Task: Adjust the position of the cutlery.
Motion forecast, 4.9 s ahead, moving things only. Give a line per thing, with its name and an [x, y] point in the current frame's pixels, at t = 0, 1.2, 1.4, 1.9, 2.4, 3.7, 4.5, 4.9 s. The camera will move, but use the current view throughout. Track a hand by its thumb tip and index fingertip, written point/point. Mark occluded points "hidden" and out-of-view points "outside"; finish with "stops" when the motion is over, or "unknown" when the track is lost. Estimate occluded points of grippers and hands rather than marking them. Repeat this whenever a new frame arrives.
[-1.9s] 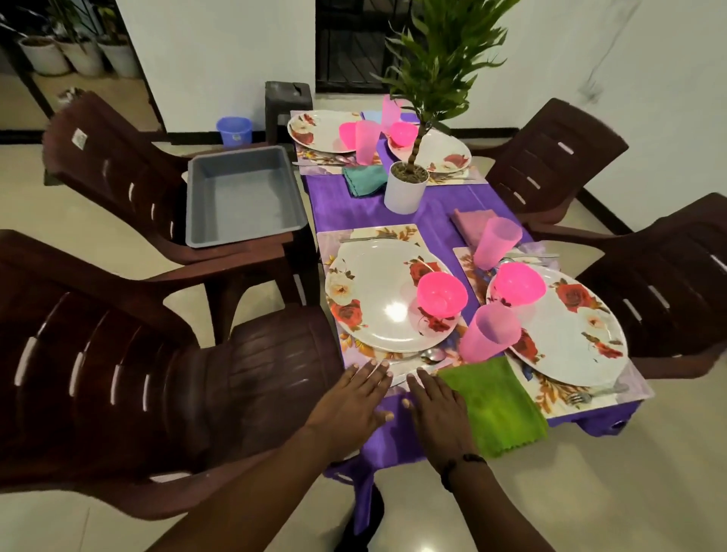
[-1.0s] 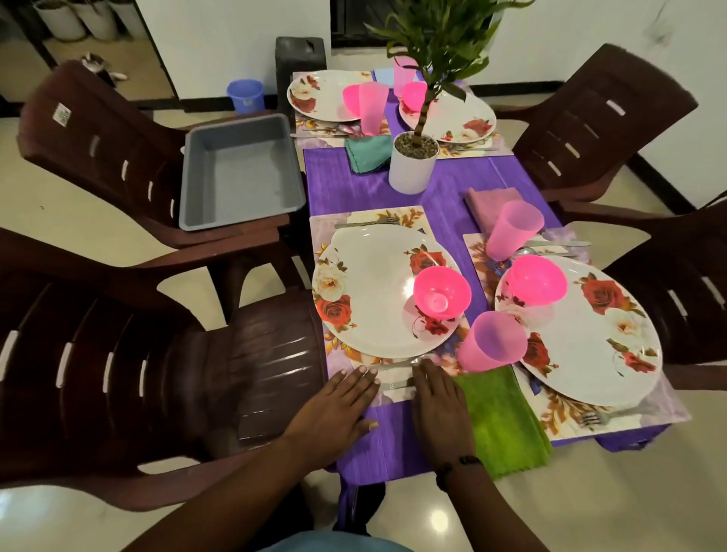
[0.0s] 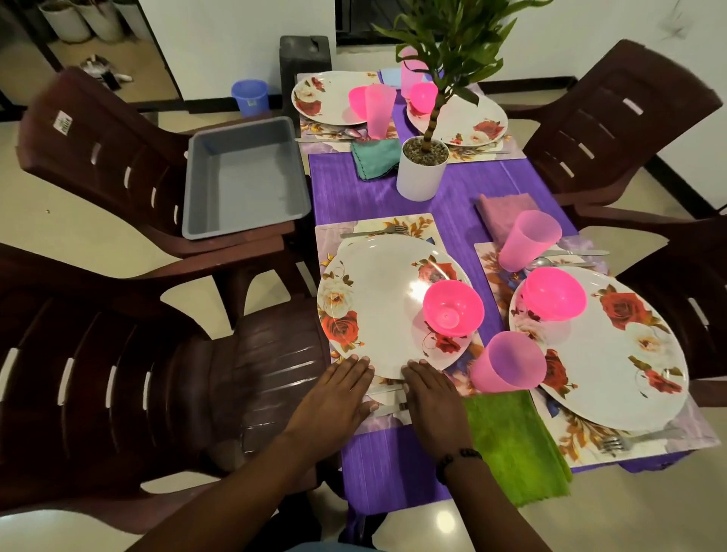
left hand: [374, 398]/[365, 381] [396, 402]/[379, 363] [397, 414]/[390, 390] [457, 532]/[471, 492] [613, 493]/[613, 453] [563, 373]/[532, 359] [621, 355]/[572, 344] [613, 362]/[567, 355]
right hand: [412, 396]/[406, 374] [426, 365]/[418, 334] [425, 401]/[414, 378] outside/[542, 516] [703, 514]/[688, 485] [641, 306]/[637, 301] [594, 262]/[577, 253] [570, 270]/[561, 270]

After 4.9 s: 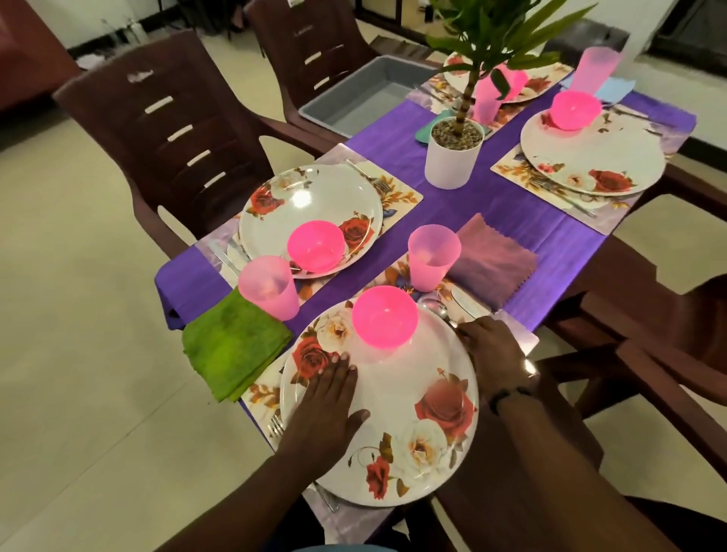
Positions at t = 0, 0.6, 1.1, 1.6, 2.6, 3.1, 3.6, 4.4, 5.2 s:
left hand: [365, 407]/[349, 366] [367, 405]/[350, 365] [365, 408]/[349, 368] [366, 408]/[350, 368] [332, 430]/[325, 394] [288, 534]/[275, 479] [267, 511]/[270, 456] [276, 496]/[280, 443] [269, 529]/[281, 452]
right hand: [465, 338]/[460, 332] [471, 306]/[481, 287] [416, 276]/[434, 248] [399, 309]/[408, 310] [406, 397]/[411, 377] [375, 548]/[387, 508] outside/[321, 530] outside/[326, 525] outside/[344, 506]

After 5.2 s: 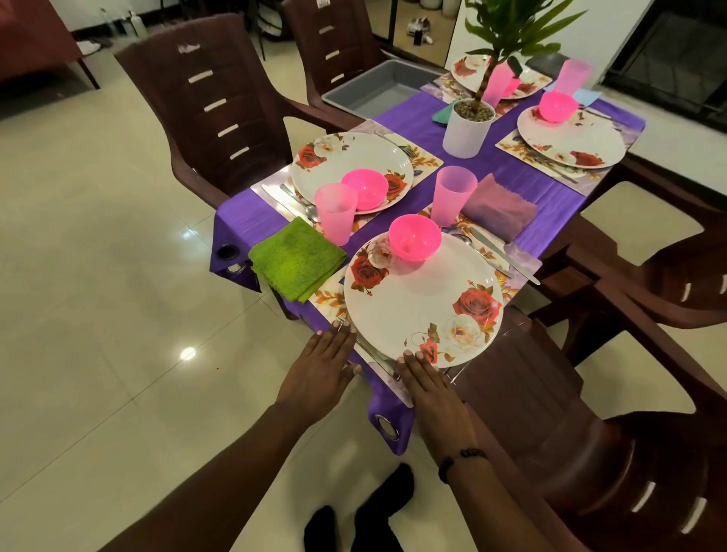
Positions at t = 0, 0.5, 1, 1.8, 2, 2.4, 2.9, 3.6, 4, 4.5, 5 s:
left hand: [363, 364]/[353, 329] [373, 376]/[365, 342] [539, 475]/[518, 426] outside outside outside outside outside outside/[725, 92] [666, 105]/[643, 109] [647, 103]/[614, 118]
right hand: [412, 443]/[403, 375] [434, 400]/[438, 370] [603, 524]/[663, 488] outside outside outside outside outside outside [668, 101]/[659, 95] [619, 120]/[609, 120]

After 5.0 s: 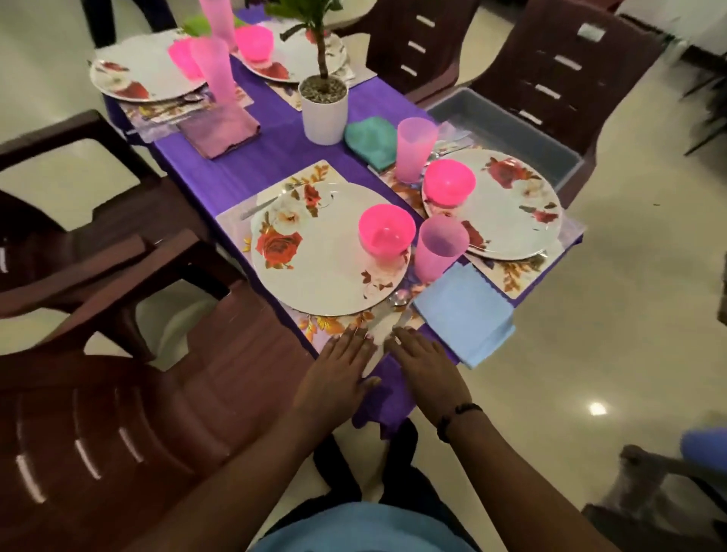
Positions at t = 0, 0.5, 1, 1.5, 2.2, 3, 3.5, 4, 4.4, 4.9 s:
silver table knife: [400, 323] [396, 325] [378, 355] [370, 345] stops
silver spoon: [389, 310] [389, 310] [389, 310] [389, 310] [389, 310] [371, 313] [363, 320] [367, 315] stops
left hand: [382, 375]/[375, 334] [365, 365]/[360, 340] [365, 366]/[359, 329] [342, 367]/[344, 338] [342, 371]/[338, 347] [338, 371]/[335, 341] [317, 326]/[315, 303] [311, 341]/[311, 311] [333, 301]/[324, 282] [405, 283]/[402, 255]
right hand: [401, 382]/[388, 346] [390, 379]/[381, 353] [381, 355]/[380, 351] [365, 360]/[365, 348] [393, 344]/[388, 333] [397, 341]/[393, 311] [385, 330]/[368, 307] [379, 321]/[364, 303] [420, 306]/[418, 306] [457, 273]/[449, 260]

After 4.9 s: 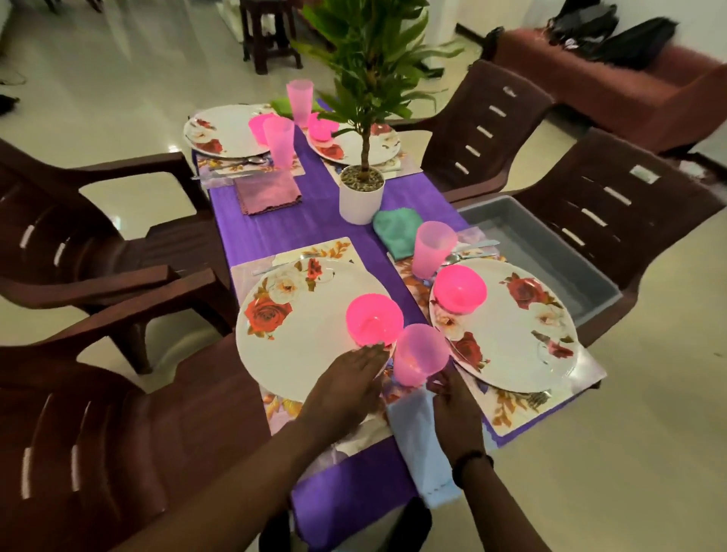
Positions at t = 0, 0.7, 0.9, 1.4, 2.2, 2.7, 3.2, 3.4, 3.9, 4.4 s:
left hand: [379, 388]/[383, 357] [429, 457]/[412, 430] [451, 443]/[434, 416] [519, 383]/[502, 364] [558, 409]/[542, 375] [568, 434]/[543, 403] [567, 413]/[534, 386] [564, 405]/[530, 391] [570, 386]/[538, 367] [520, 271]/[492, 260]
right hand: [439, 390]/[434, 372] [457, 424]/[440, 398] [476, 412]/[463, 390] [584, 329]/[578, 320] [600, 354]/[589, 348] [593, 389]/[577, 372] [582, 375]/[569, 349] [578, 378]/[564, 357] [582, 352]/[575, 333] [532, 267]/[514, 256]

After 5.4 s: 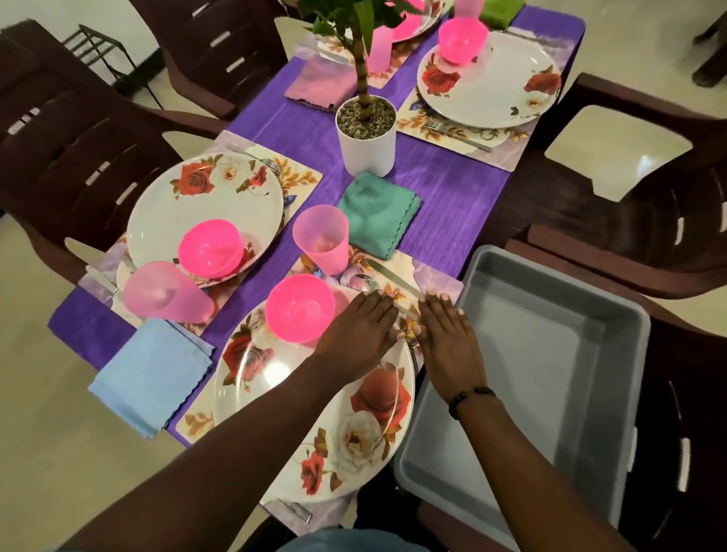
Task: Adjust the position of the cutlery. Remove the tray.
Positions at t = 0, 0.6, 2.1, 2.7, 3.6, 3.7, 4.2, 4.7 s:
left hand: [396, 329]/[390, 309] [394, 321]/[391, 295] [221, 518]/[234, 471] outside outside outside outside outside
right hand: [419, 329]/[424, 303] [408, 297]/[412, 270] [363, 544]/[379, 532] outside outside outside outside outside

